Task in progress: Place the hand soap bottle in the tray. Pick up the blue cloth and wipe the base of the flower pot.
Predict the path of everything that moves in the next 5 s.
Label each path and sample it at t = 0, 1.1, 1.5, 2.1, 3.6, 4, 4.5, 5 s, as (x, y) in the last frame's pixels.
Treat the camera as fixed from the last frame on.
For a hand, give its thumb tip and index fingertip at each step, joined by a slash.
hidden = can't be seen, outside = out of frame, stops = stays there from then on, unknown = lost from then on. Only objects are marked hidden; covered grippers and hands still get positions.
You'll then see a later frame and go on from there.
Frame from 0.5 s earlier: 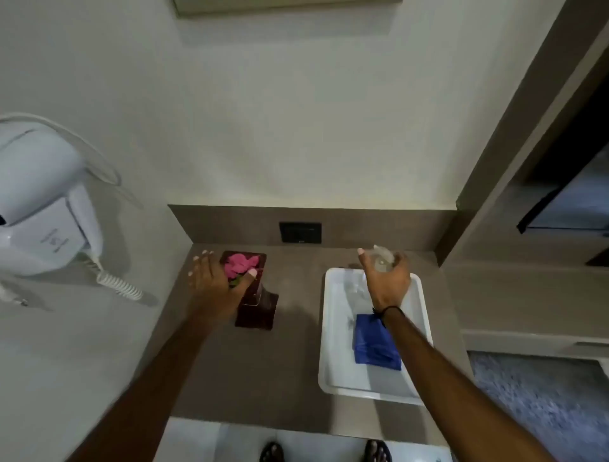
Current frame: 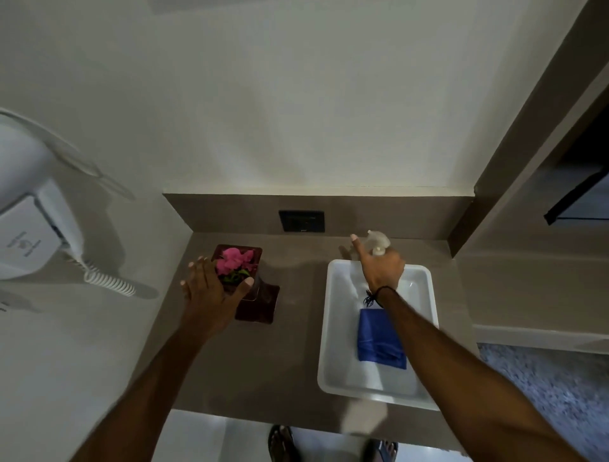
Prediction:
clear spray soap bottle: (374, 257) (377, 266) (378, 272) stops
blue cloth: (380, 338) (380, 338) (380, 338) (378, 323) (265, 298) (273, 292) (258, 297) (267, 300)
right hand: (355, 236)/(366, 256) (371, 247)/(370, 251) (363, 292)/(391, 276) (375, 332)/(376, 321) (267, 316)/(272, 293) (272, 312)/(278, 287) (261, 312)/(263, 287) (270, 307)/(268, 298)

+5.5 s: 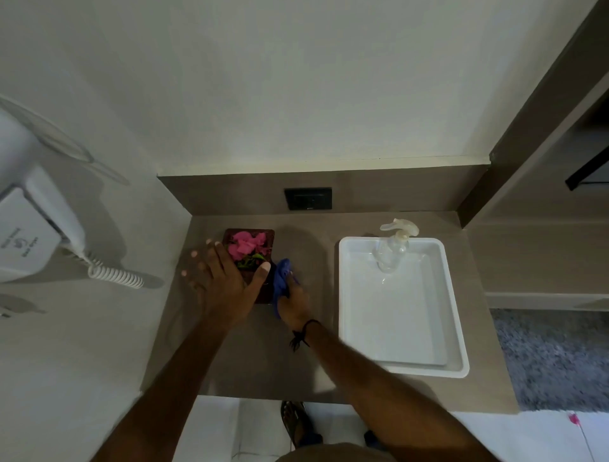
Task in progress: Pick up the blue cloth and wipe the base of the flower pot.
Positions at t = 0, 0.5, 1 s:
blue cloth: (281, 284) (281, 268) (363, 288)
left hand: (266, 264)/(216, 244) (265, 263)/(216, 243) (361, 290)/(348, 272)
right hand: (283, 294)/(283, 276) (284, 269)/(287, 261) (376, 277)/(366, 274)

